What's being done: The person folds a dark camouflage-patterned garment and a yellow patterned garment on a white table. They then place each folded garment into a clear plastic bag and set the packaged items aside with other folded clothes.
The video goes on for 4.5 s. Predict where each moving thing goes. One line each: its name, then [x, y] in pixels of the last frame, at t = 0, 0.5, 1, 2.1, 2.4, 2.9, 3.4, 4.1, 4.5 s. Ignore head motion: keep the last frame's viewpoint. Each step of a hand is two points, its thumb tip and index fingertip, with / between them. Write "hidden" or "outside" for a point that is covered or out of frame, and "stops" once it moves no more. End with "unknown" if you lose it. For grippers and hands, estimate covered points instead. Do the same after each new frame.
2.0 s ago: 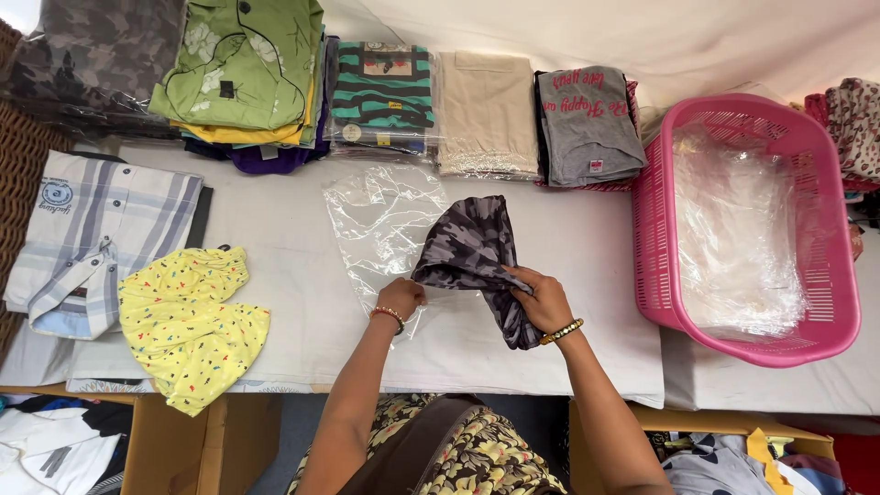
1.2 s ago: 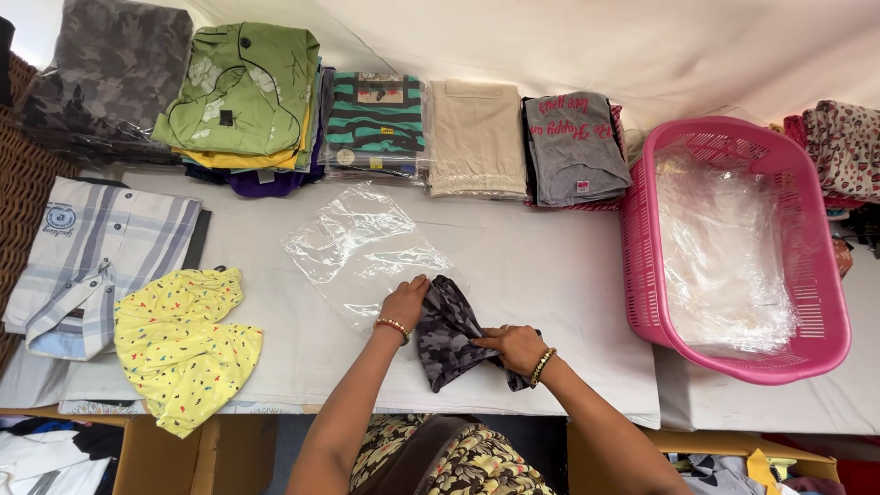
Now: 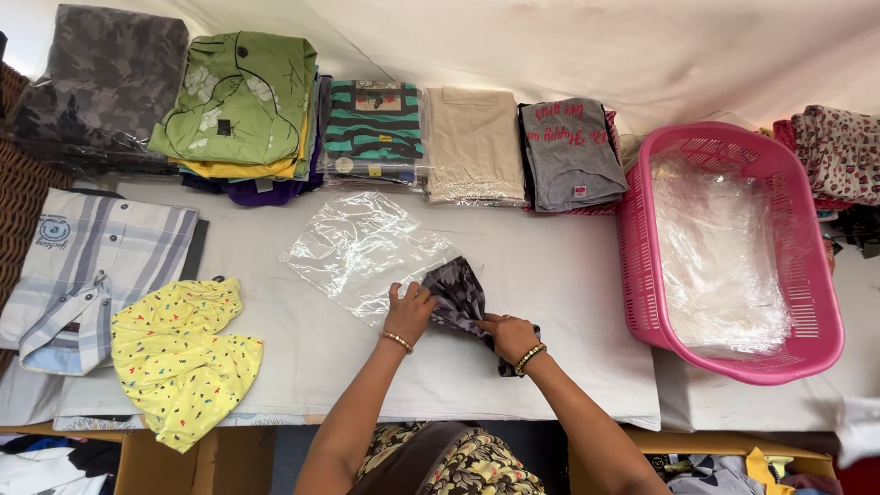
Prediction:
dark camouflage garment: [465, 305] [460, 305] [446, 298] [419, 287] [418, 291] [427, 284] [413, 288] [400, 292] [398, 289]
clear plastic bag: [371, 257] [371, 252] [366, 254] [360, 270] [359, 270] [370, 260] [360, 265] [360, 266] [368, 269]
left hand: [425, 308]/[434, 303] [427, 299]/[433, 277] [414, 296]/[426, 274] [426, 331]/[438, 298] [422, 351]/[436, 317] [415, 371]/[425, 340] [421, 388]/[431, 363] [446, 338]/[444, 356] [432, 328]/[434, 316]
right hand: [498, 335]/[475, 322] [484, 332]/[447, 324] [478, 317]/[443, 306] [425, 358]/[419, 341] [417, 325]/[407, 299] [399, 314]/[371, 303] [403, 322]/[382, 313] [456, 322]/[451, 288] [457, 339]/[448, 313]

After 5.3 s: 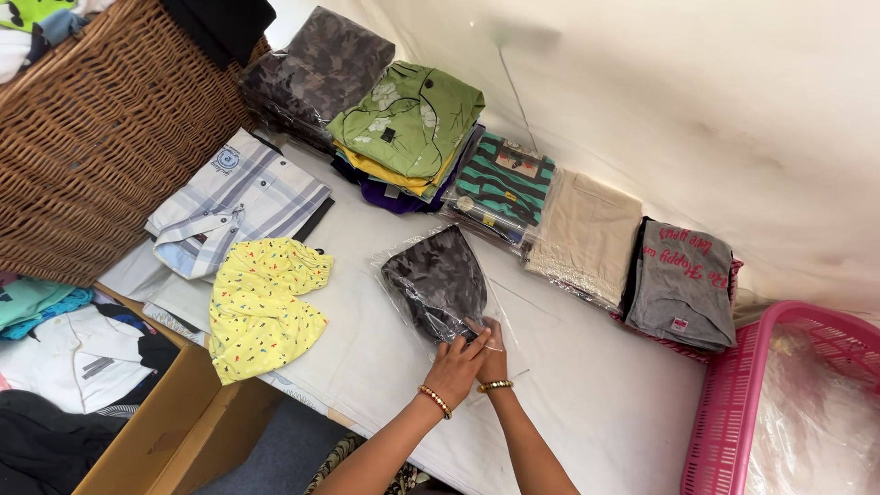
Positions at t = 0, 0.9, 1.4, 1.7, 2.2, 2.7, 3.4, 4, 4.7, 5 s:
dark camouflage garment: [437, 285] [441, 293] [435, 275] [443, 275] [432, 277] [438, 277] [442, 278] [437, 285] [442, 294] [440, 303]
clear plastic bag: [443, 296] [441, 295] [436, 284] [444, 284] [436, 289] [445, 290] [451, 300] [438, 293] [441, 315] [439, 322]
left hand: [469, 370]/[487, 346] [466, 396]/[492, 370] [443, 405]/[456, 363] [435, 407]/[452, 368] [428, 413]/[444, 381] [423, 411]/[440, 380] [402, 376]/[435, 360] [403, 370]/[409, 368] [448, 295]/[442, 263] [438, 281]/[433, 251]
right hand: [468, 338]/[468, 318] [424, 309]/[412, 286] [393, 289]/[377, 260] [399, 281]/[383, 248] [441, 320]/[446, 291] [433, 346]/[434, 307] [538, 378]/[529, 370] [513, 348]/[504, 333] [444, 301]/[453, 270] [447, 299]/[454, 271]

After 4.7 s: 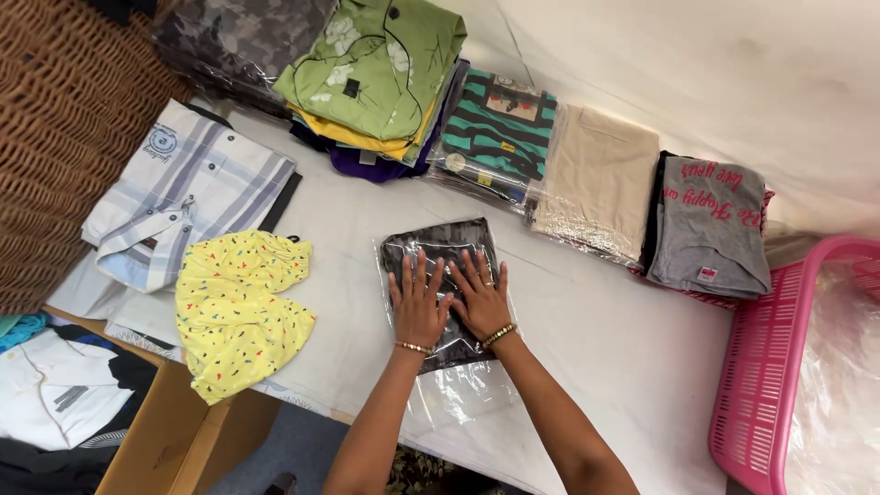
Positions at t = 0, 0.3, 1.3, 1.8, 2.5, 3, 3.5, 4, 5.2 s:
dark camouflage garment: [443, 293] [442, 299] [446, 291] [445, 293] [443, 297] [443, 307] [433, 311] [312, 204] outside
clear plastic bag: [445, 313] [444, 314] [450, 306] [448, 304] [447, 307] [445, 318] [432, 325] [289, 195] outside
left hand: [449, 294]/[437, 260] [436, 276]/[425, 241] [413, 366]/[412, 365] [405, 350]/[405, 363] [397, 349]/[392, 355] [409, 366]/[441, 338] [422, 351]/[429, 321] [223, 242]/[299, 224] [176, 15]/outside
right hand: [447, 299]/[451, 262] [450, 294]/[453, 260] [515, 346]/[515, 344] [518, 317]/[517, 334] [500, 328]/[508, 332] [497, 350]/[499, 326] [469, 335]/[459, 323] [405, 140]/[400, 124] outside

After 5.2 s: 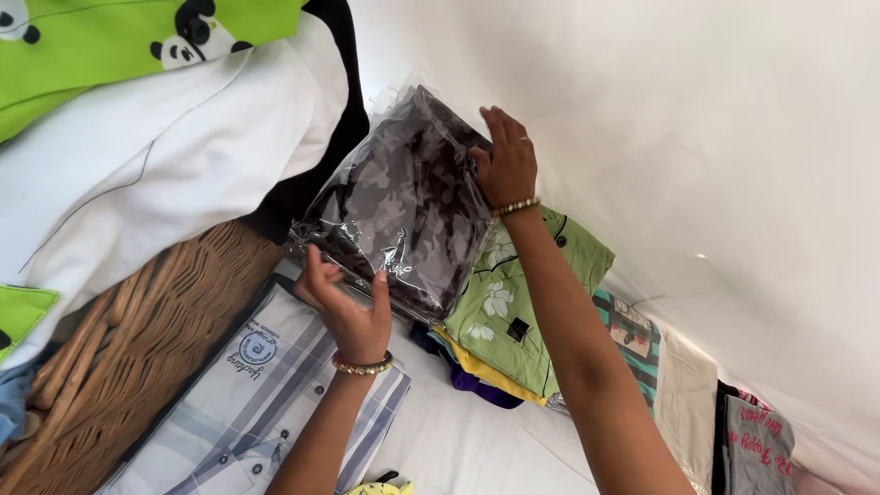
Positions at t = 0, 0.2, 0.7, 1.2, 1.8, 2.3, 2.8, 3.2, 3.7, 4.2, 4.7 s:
dark camouflage garment: [399, 206] [404, 193] [393, 152] stops
clear plastic bag: [397, 206] [402, 194] [392, 153] stops
yellow patterned pants: [381, 488] [381, 488] [381, 488] outside outside outside hidden outside outside outside outside
left hand: [379, 272]/[310, 248] [412, 252]/[384, 206] [337, 433]/[328, 411] outside outside outside unknown
right hand: [475, 155]/[485, 112] [459, 185]/[475, 141] [539, 473]/[539, 453] outside outside outside unknown

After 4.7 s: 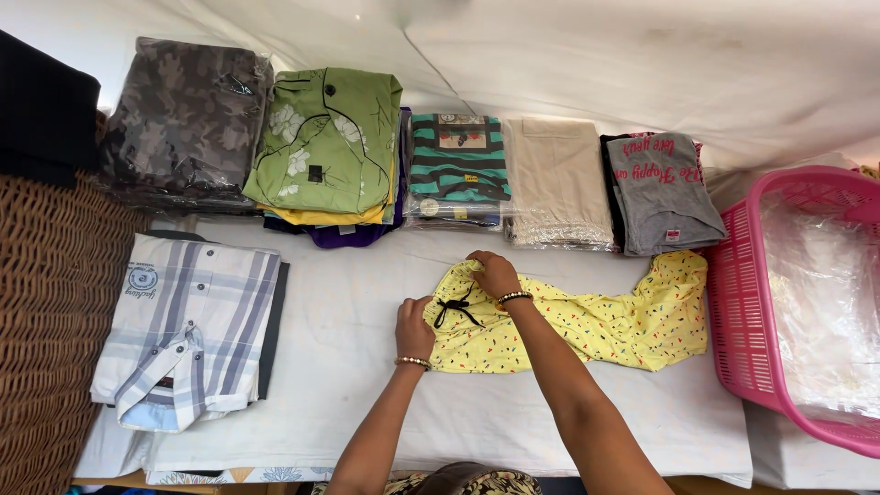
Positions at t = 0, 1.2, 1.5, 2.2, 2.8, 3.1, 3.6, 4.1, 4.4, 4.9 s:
yellow patterned pants: [567, 326] [582, 331] [589, 336] [481, 283] [468, 276] [461, 289] [505, 257] [501, 316] [506, 291] [502, 325]
left hand: [425, 324]/[436, 301] [428, 349]/[435, 347] [430, 329]/[433, 329] [301, 306]/[299, 299] [302, 260]/[308, 245] [301, 282]/[315, 259] [253, 225]/[264, 215] [303, 317]/[295, 316] [274, 268]/[274, 270] [295, 340]/[289, 333]
right hand: [471, 276]/[469, 257] [444, 363]/[448, 354] [462, 371]/[459, 351] [585, 312]/[584, 314] [609, 278]/[603, 289] [594, 290]/[578, 287] [739, 288]/[740, 284] [679, 335]/[679, 349] [719, 290]/[716, 300] [687, 347]/[693, 356]

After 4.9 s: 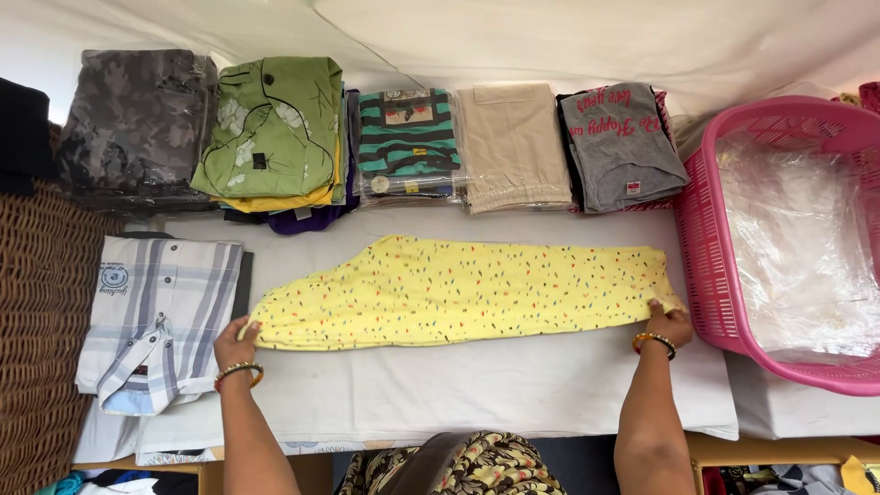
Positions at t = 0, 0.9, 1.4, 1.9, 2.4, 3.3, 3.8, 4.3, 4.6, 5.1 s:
yellow patterned pants: [461, 292] [474, 309] [472, 304] [461, 307] [458, 297] [464, 295] [478, 290] [479, 287] [471, 292] [471, 302]
left hand: [256, 321]/[251, 315] [396, 285]/[394, 266] [389, 252]/[388, 252] [404, 268]/[407, 247] [439, 312]/[432, 286] [441, 309]/[433, 286] [448, 324]/[445, 310] [420, 310]/[424, 300] [418, 323]/[419, 322] [386, 309]/[391, 305]
right hand: [652, 300]/[659, 309] [514, 276]/[518, 278] [534, 281]/[540, 272] [631, 285]/[638, 276] [671, 311]/[682, 311] [679, 313]/[682, 311] [737, 215]/[736, 213] [711, 196]/[717, 192] [732, 186]/[736, 183] [697, 214]/[695, 209]

